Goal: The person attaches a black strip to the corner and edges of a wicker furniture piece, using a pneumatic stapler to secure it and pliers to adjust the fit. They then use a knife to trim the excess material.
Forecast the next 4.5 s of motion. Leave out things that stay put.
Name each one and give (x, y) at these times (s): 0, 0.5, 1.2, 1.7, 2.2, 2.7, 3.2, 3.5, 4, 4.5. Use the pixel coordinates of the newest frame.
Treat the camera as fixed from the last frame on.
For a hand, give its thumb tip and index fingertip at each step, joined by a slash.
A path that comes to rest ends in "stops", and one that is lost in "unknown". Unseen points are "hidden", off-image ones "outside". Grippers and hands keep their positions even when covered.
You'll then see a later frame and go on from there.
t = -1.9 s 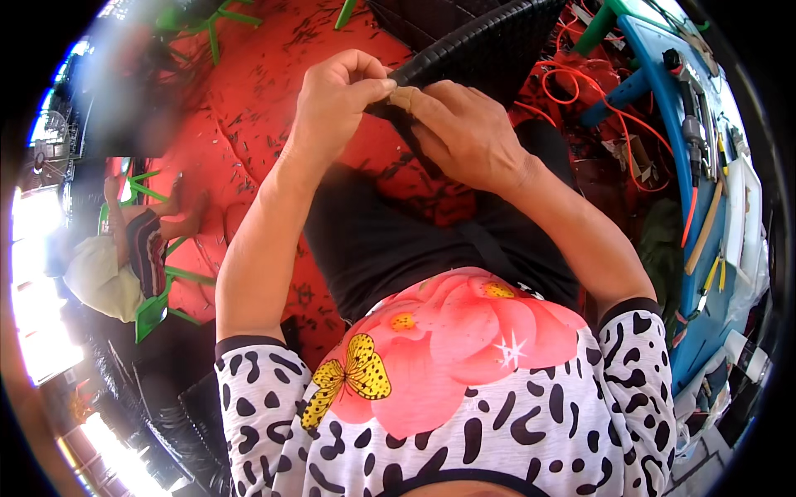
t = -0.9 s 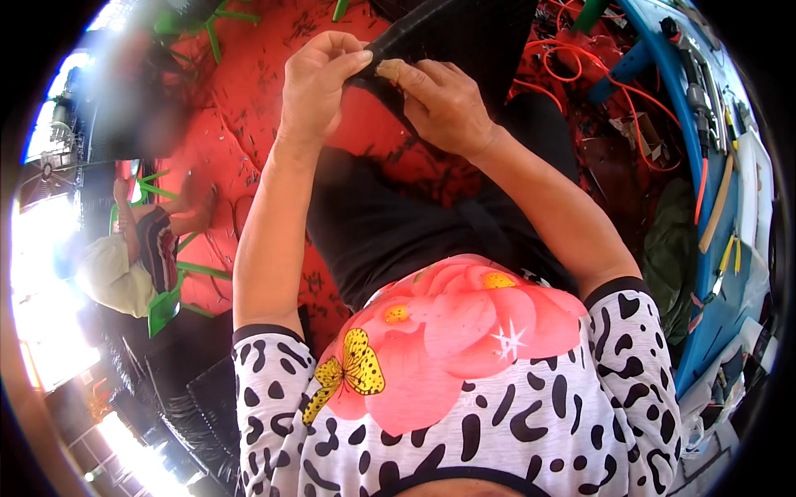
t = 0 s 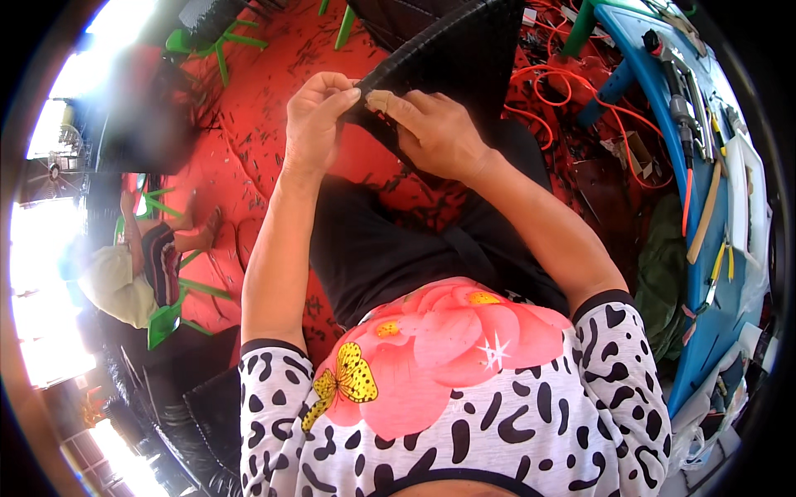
black wicker furniture piece: (454, 60) (458, 58) (450, 58) (444, 81) (428, 55) (429, 59) (436, 60) (436, 63) (437, 67) (442, 60)
grey pneumatic stapler: (678, 89) (678, 89) (674, 69) (648, 5) (496, 135) (494, 146) (488, 153) (481, 159) (468, 166) (470, 153)
left hand: (352, 86)/(350, 80) (353, 92)/(355, 83) (358, 97)/(358, 93) (368, 78)/(367, 74) (366, 83)/(365, 77) (363, 85)/(361, 85) (363, 88)/(361, 84) (363, 88)/(362, 84) (333, 95)/(348, 76) (310, 90)/(347, 76)
right hand: (403, 120)/(372, 95) (454, 112)/(433, 85) (672, 89)/(681, 91) (621, 32)/(628, 31) (482, 215)/(482, 199) (484, 223)/(477, 204) (477, 223)/(466, 201) (469, 219)/(457, 201) (469, 225)/(452, 200) (461, 206)/(454, 191)

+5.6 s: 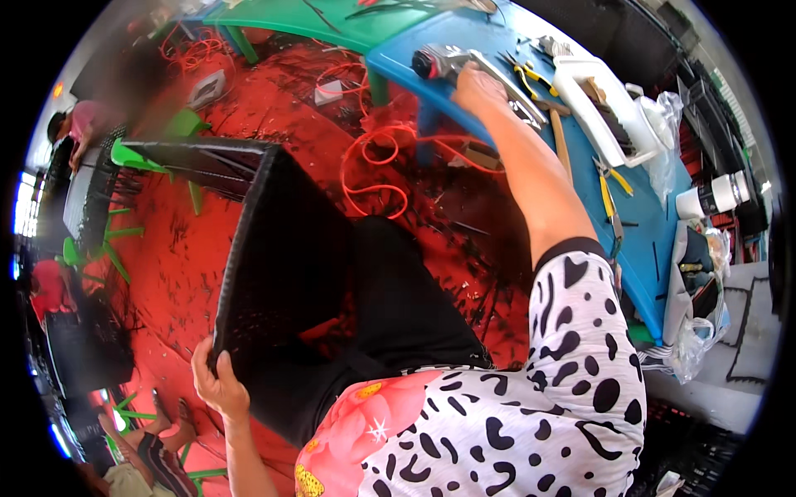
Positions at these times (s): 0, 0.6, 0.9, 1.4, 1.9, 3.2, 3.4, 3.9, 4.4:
black wicker furniture piece: (276, 242) (276, 250) (267, 265) (243, 290) (224, 284) (228, 298) (234, 297) (239, 302) (246, 299)
yellow-handled pliers: (609, 184) (609, 184) (619, 186) (307, 295) (219, 339) (446, 220) (445, 235) (435, 240) (447, 239)
black wicker strip: hidden hidden hidden (215, 352) (224, 347) (206, 348) (242, 362) (207, 342) (196, 338)
left hand: (210, 354)/(200, 341) (218, 356)/(204, 341) (237, 344)/(216, 325) (247, 360)/(225, 343) (244, 357)/(234, 339) (232, 349)/(218, 340) (232, 357)/(223, 349) (211, 344)/(205, 339) (218, 346)/(205, 328)
right hand: (444, 83)/(465, 64) (598, 179)/(623, 160) (625, 192)/(631, 170) (380, 236)/(338, 205) (267, 265)/(219, 273) (471, 213)/(470, 176) (472, 232)/(468, 195) (460, 238)/(454, 201) (472, 240)/(468, 204)

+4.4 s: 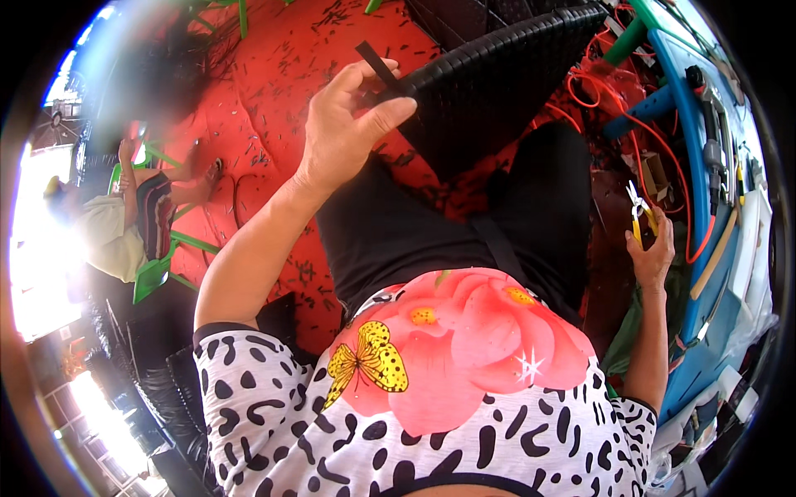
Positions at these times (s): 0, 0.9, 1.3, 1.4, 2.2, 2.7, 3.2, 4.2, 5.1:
black wicker furniture piece: (491, 81) (493, 93) (491, 90) (484, 89) (472, 77) (468, 81) (467, 85) (461, 86) (461, 89)
yellow-handled pliers: (641, 211) (717, 313) (708, 325) stops
black wicker strip: (379, 67) (372, 58) (380, 57) (377, 61) (383, 75) (388, 96) (376, 69) (367, 84) (354, 71)
left hand: (406, 94)/(396, 70) (418, 81)/(413, 67) (432, 89)/(410, 93) (435, 90)/(409, 93) (441, 92)/(426, 79) (437, 89)/(419, 81) (428, 75)/(420, 99) (422, 98)/(419, 78) (407, 81)/(419, 72)
right hand: (635, 231)/(656, 204) (712, 308)/(722, 324) (719, 290)/(733, 286) (702, 245)/(719, 233) (484, 49)/(493, 14) stops

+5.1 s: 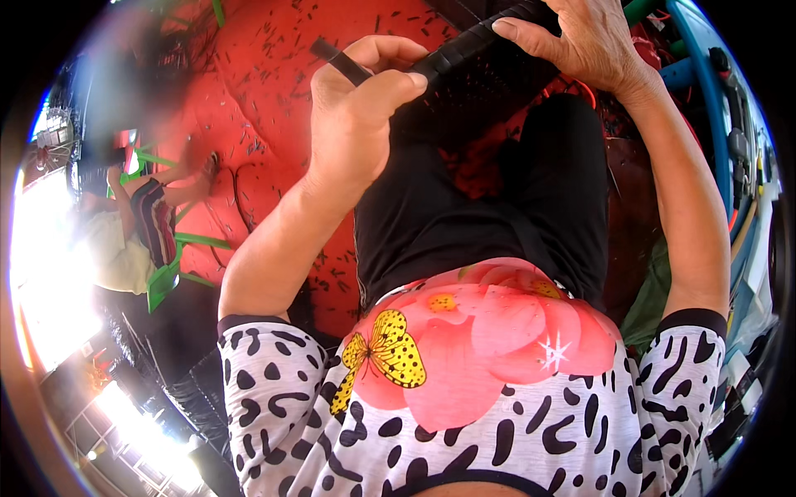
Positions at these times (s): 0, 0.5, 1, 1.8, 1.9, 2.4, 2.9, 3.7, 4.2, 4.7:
black wicker furniture piece: (479, 75) (475, 77) (469, 74) (460, 53) (457, 55) (458, 42) (465, 41) (463, 59) (470, 84) (566, 31)
black wicker strip: (342, 62) (361, 25) (327, 72) (398, 57) (400, 57) (413, 62) (390, 46) (348, 82) (350, 65) (344, 75)
left hand: (412, 69)/(424, 55) (413, 55)/(419, 51) (403, 57)/(428, 53) (425, 103)/(420, 82) (426, 104)/(420, 86) (429, 93)/(434, 61) (426, 78)/(434, 57) (407, 82)/(419, 60) (404, 73)/(419, 55) (390, 80)/(410, 68)
right hand: (504, 31)/outside (502, 29)/outside (507, 26)/outside (430, 91)/(438, 52) (427, 89)/(439, 54) (448, 60)/(442, 55) (447, 63)/(439, 59) (456, 66)/(445, 49) (443, 70)/(443, 51) (463, 65)/(456, 29)

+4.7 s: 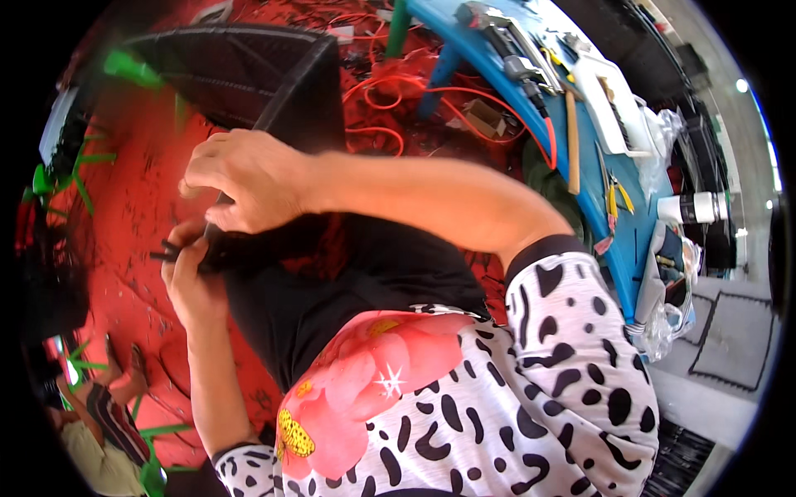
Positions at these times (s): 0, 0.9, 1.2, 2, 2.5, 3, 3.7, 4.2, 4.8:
black wicker furniture piece: (286, 118) (280, 153) (270, 163) (250, 189) (241, 185) (236, 188) (241, 184) (227, 205) (239, 181)
curved knife with pink handle: (606, 205) (606, 205) (597, 186) (350, 223) (267, 257) (272, 262) (230, 248) (197, 275) (258, 236)
black wicker strip: (167, 253) (150, 269) (145, 281) (181, 260) (178, 264) (178, 270) (177, 258) (175, 237) (179, 248)
left hand: (194, 241)/(203, 224) (178, 254)/(183, 234) (173, 265)/(177, 243) (209, 246)/(216, 220) (206, 246)/(213, 221) (204, 251)/(210, 226) (201, 244)/(211, 221) (203, 229)/(214, 208) (204, 236)/(214, 212)
right hand: (216, 211)/(201, 188) (623, 170)/(627, 168) (600, 174)/(605, 170) (417, 200)/(401, 186) (292, 253)/(280, 233) (287, 260)/(273, 242) (265, 230)/(234, 224) (240, 231)/(237, 217) (272, 226)/(241, 200)

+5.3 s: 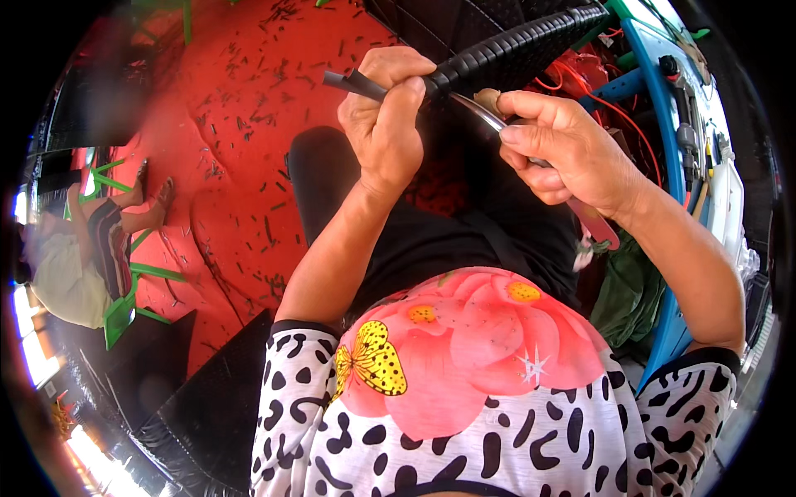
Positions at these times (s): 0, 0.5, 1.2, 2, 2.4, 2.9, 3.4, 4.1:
black wicker furniture piece: (504, 56) (497, 57) (504, 55) (499, 47) (493, 41) (484, 40) (507, 46) (509, 56)
curved knife with pink handle: (510, 134) (509, 120) (516, 136) (516, 100) (483, 69) (521, 69) (521, 95) (498, 137)
right hand: (510, 133)/(475, 115) (521, 134)/(482, 98) (518, 146)/(489, 109) (539, 115)/(508, 74) (552, 80)/(493, 53) (545, 81)/(499, 64) (529, 110)/(495, 79) (501, 154)/(485, 116)

